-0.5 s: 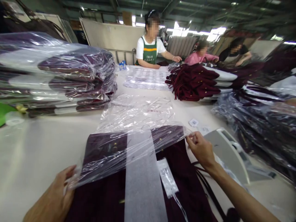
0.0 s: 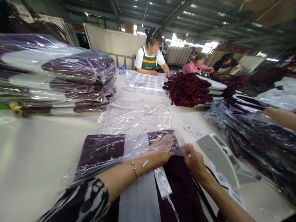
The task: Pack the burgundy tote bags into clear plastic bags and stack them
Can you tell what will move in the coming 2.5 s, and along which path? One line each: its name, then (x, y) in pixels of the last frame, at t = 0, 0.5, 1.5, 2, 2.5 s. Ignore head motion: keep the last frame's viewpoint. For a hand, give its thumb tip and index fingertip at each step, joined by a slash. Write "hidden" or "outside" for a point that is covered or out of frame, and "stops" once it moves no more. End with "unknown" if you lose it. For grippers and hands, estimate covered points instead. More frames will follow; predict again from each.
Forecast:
burgundy tote bag: (136, 176) (139, 182) (144, 211) (143, 167) (137, 157)
clear plastic bag: (134, 128) (143, 135) (143, 151) (143, 165) (138, 164)
left hand: (174, 152)/(173, 140) (114, 192)/(128, 185) unknown
right hand: (182, 148)/(181, 149) (191, 164)/(190, 164) unknown

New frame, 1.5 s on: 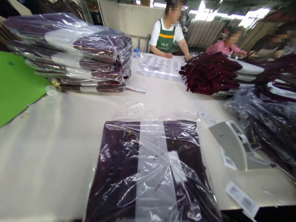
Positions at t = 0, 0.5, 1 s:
burgundy tote bag: (152, 173) (154, 140) (152, 127)
clear plastic bag: (155, 127) (155, 136) (153, 131)

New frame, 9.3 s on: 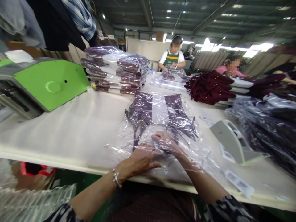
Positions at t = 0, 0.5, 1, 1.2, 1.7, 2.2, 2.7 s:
left hand: (159, 163)/(161, 152) (119, 154)/(107, 143) (110, 164)/(110, 154) (135, 124)/(137, 114) (146, 138)/(149, 125) (145, 113)/(147, 103) (148, 98)/(146, 95)

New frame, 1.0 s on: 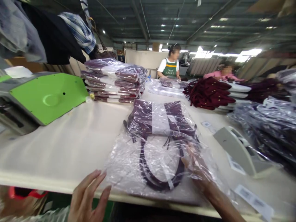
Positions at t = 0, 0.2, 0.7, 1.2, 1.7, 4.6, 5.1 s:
left hand: (106, 186)/(106, 174) (133, 137)/(135, 126) (146, 149)/(149, 135) (144, 123)/(146, 112) (146, 106)/(144, 102) unknown
right hand: (185, 158)/(184, 151) (167, 142)/(168, 131) (173, 150)/(175, 139) unknown

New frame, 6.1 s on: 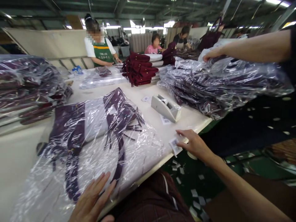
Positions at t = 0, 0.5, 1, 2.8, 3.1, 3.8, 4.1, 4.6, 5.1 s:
white label backing strip: (177, 145) (176, 143) (152, 151) hidden hidden (97, 164) (96, 165) (88, 166) (75, 169)
barcode sticker: hidden hidden hidden hidden hidden (90, 163) (88, 165) (79, 165) (65, 166)
left hand: (108, 210)/(112, 184) (149, 178)/(155, 168) (152, 161)/(152, 157) unknown
right hand: (179, 142)/(176, 132) (176, 143)/(179, 143) (150, 152)/(155, 149) (141, 90)/(144, 90) (129, 89)/(131, 87) (90, 169)/(96, 163) (88, 169)/(95, 165) (74, 167)/(86, 163) (60, 164)/(74, 161)

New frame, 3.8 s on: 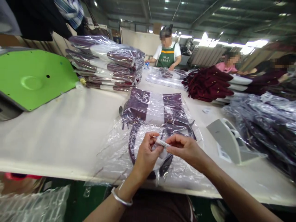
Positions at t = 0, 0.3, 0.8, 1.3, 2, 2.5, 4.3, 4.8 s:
white label backing strip: (160, 147) (160, 147) (155, 144) (145, 138) (140, 147) (132, 154) hidden hidden
barcode sticker: (162, 143) (162, 144) (157, 139) (148, 133) (144, 127) (144, 139) (142, 94) (143, 96)
left hand: (164, 146)/(158, 137) (163, 146)/(160, 139) (155, 139)/(151, 142) (145, 134)/(143, 138) (145, 135)/(144, 135) (140, 146)/(138, 145) unknown
right hand: (166, 148)/(166, 146) (165, 148)/(166, 147) (158, 139)/(160, 141) (149, 130)/(152, 134) (147, 126)/(147, 129) (146, 123)/(147, 123) (141, 93)/(144, 94) (143, 95)/(145, 95)

